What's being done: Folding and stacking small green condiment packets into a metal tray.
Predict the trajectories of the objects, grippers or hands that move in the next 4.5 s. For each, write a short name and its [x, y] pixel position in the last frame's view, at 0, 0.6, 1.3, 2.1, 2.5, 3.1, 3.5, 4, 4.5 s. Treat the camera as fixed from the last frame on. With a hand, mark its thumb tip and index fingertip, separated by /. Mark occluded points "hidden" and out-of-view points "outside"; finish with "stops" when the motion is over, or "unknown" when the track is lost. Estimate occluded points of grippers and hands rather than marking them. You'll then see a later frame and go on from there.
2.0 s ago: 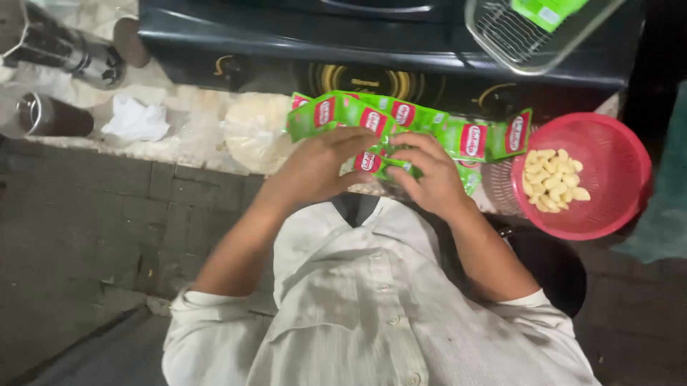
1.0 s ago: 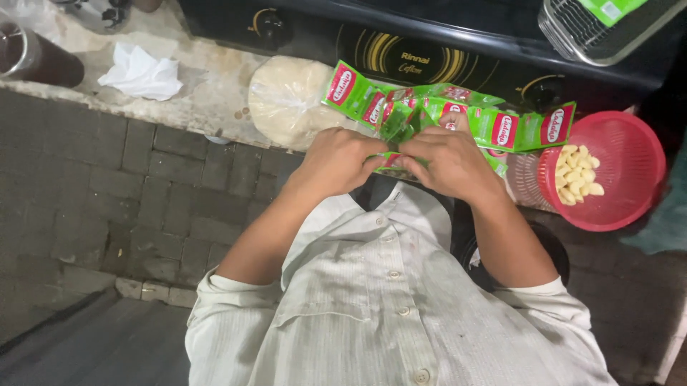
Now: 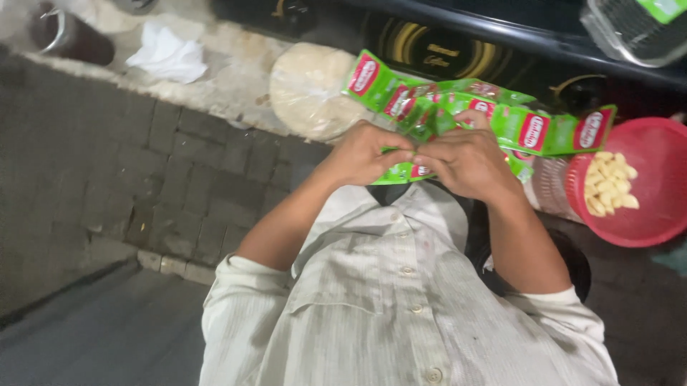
strip of green condiment packets: [435, 118] [437, 123] [436, 121] [439, 128] [442, 119] [453, 112] [450, 117] [450, 120] [462, 95]
green condiment packet: [395, 172] [395, 159] [392, 156] [377, 146] [386, 142] outside [652, 7] outside outside
left hand: [411, 155]/[417, 155] [401, 172]/[401, 156] [400, 169]/[394, 170] [394, 161]/[380, 164] [379, 154]/[393, 139] outside outside outside [423, 137]/[426, 121]
right hand: [416, 160]/[415, 157] [417, 170]/[427, 163] [415, 166]/[426, 163] [428, 163]/[429, 155] [438, 157]/[442, 151] [456, 147]/[453, 136] [450, 149]/[440, 139] [450, 151]/[448, 138] [433, 159]/[445, 117]

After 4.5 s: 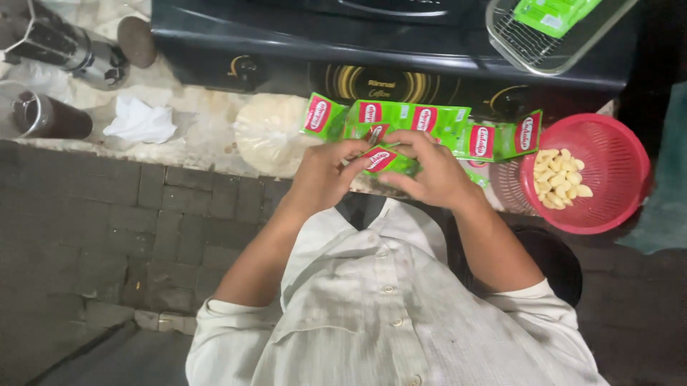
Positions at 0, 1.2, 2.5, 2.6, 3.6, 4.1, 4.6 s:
strip of green condiment packets: [397, 120] [381, 139] stops
green condiment packet: [382, 160] hidden [355, 182] [356, 181] [355, 175] stops
left hand: [370, 161]/[370, 147] [364, 170]/[361, 176] [369, 180]/[373, 180] [369, 179]/[374, 179] [373, 183]/[373, 181] [372, 182]/[374, 175] [370, 180]/[373, 172]
right hand: [384, 180]/[386, 141] [378, 173]/[383, 178] [373, 180]/[374, 176] [373, 178]/[374, 176] [374, 180]/[376, 173] stops

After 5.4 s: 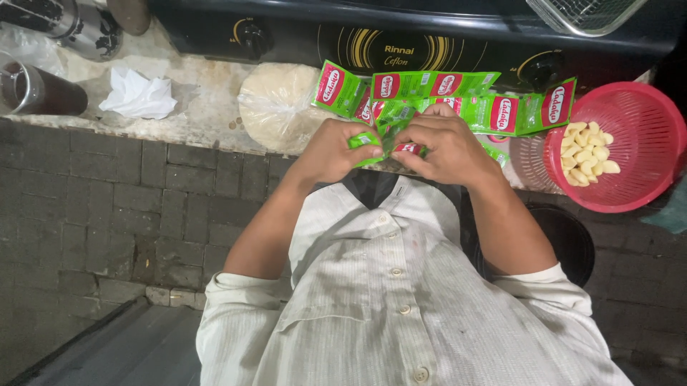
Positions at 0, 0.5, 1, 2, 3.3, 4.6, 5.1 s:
strip of green condiment packets: [399, 114] [411, 102] [411, 109] [422, 118] [423, 107] [452, 106] [451, 104]
green condiment packet: [365, 146] [359, 125] outside outside outside hidden hidden
green condiment packet: hidden hidden hidden hidden [315, 156] [366, 169] [364, 167]
left hand: [385, 150]/[387, 143] [350, 140]/[366, 122] outside [545, 45]/[539, 46] [305, 161]/[310, 141] [377, 151]/[391, 149] [376, 148]/[386, 145]
right hand: [392, 153]/[396, 146] [389, 158]/[397, 150] [409, 148]/[406, 138] [408, 137]/[411, 121] [356, 161]/[361, 150] [385, 151]/[389, 158] [385, 148]/[380, 151]

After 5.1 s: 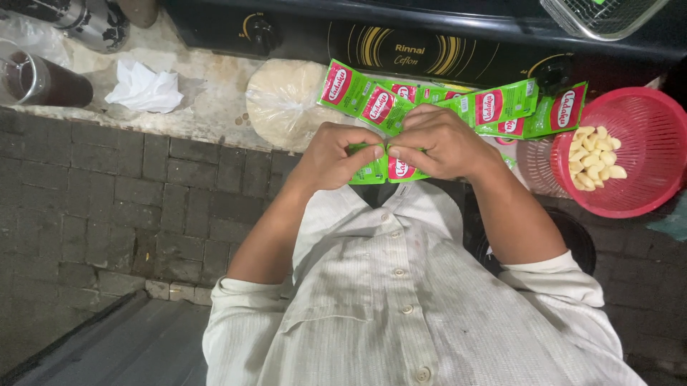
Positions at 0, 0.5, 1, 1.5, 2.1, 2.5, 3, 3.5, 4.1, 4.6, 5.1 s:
strip of green condiment packets: [456, 107] [457, 107] [456, 108] [456, 107] [462, 145] [479, 147] [481, 139] [458, 142] [472, 121] [455, 128] [464, 136]
green condiment packet: [368, 168] [364, 156] [360, 155] [355, 152] [379, 105] outside outside outside stops
green condiment packet: hidden hidden hidden hidden hidden hidden hidden [429, 130] [348, 135] [365, 157] [370, 170]
left hand: [381, 149]/[391, 147] [377, 149]/[381, 145] [378, 153]/[381, 145] [372, 148]/[371, 141] [393, 108]/[403, 95] [661, 1]/outside outside [434, 136]/[452, 88] [342, 139]/[339, 120] [367, 148]/[371, 137] [375, 151]/[380, 156]
right hand: [389, 150]/[384, 153] [394, 143]/[387, 145] [389, 165]/[395, 149] [395, 159]/[406, 147] [435, 137]/[436, 132] [435, 130]/[442, 139] [431, 133]/[436, 146] [430, 127]/[428, 129] [383, 140]/[384, 122] [377, 159]/[385, 149] [388, 154]/[384, 159]

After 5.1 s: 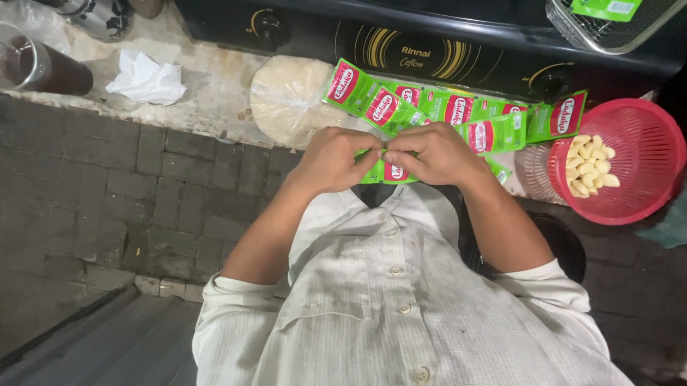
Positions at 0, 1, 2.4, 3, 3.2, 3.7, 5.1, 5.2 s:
strip of green condiment packets: [464, 139] [471, 143] [468, 143] [472, 149] [471, 149] [466, 161] [484, 160] [484, 158]
green condiment packet: [370, 169] [374, 171] [367, 166] [365, 161] [365, 161] [361, 159] outside outside
left hand: [376, 151]/[381, 156] [388, 147]/[399, 147] [389, 159]/[397, 152] [384, 156]/[393, 148] [383, 155]/[392, 149] [380, 151]/[385, 147] outside/[600, 8] [623, 5]/[616, 8]
right hand: [389, 154]/[385, 159] [399, 152]/[392, 157] [397, 155]/[388, 154] [397, 152]/[394, 150] [396, 153]/[394, 150] [400, 150]/[397, 147] [409, 140]/[403, 136] [408, 141]/[404, 136]

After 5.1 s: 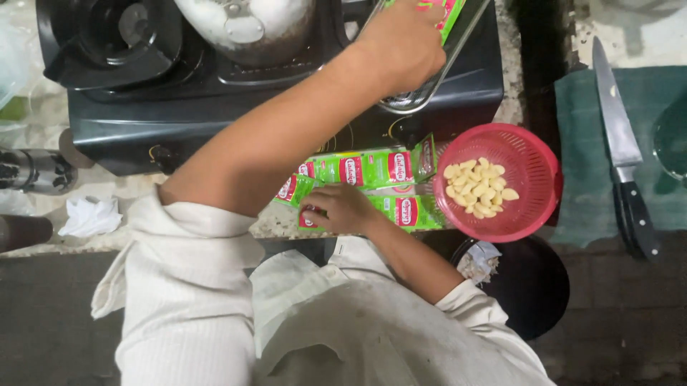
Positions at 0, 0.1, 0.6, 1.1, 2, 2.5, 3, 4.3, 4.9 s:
strip of green condiment packets: [381, 210] [382, 208] [379, 211] [314, 220] [327, 227] [325, 231] [327, 231] [328, 229] [336, 226]
green condiment packet: [432, 11] [423, 6] [406, 72] [406, 72] [406, 72] [406, 72] [406, 72] hidden hidden
green condiment packet: [316, 218] [315, 218] [315, 216] [276, 216] [286, 237] [278, 240] [278, 242] [268, 238] [266, 237]
left hand: [417, 61]/[415, 70] [427, 65]/[426, 67] [374, 72]/[373, 66] [276, 214]/[273, 202] [283, 226]/[287, 222] [281, 226]/[291, 225] [282, 224]/[291, 221] [278, 229]/[288, 225] [273, 227]/[278, 227]
right hand: [305, 212]/[303, 209] [305, 213]/[303, 208] [324, 216]/[302, 204] [287, 220]/[262, 180] [299, 222]/[308, 232] [292, 223]/[308, 235] [293, 225]/[305, 236] [290, 237]/[292, 229] [293, 228]/[289, 223]

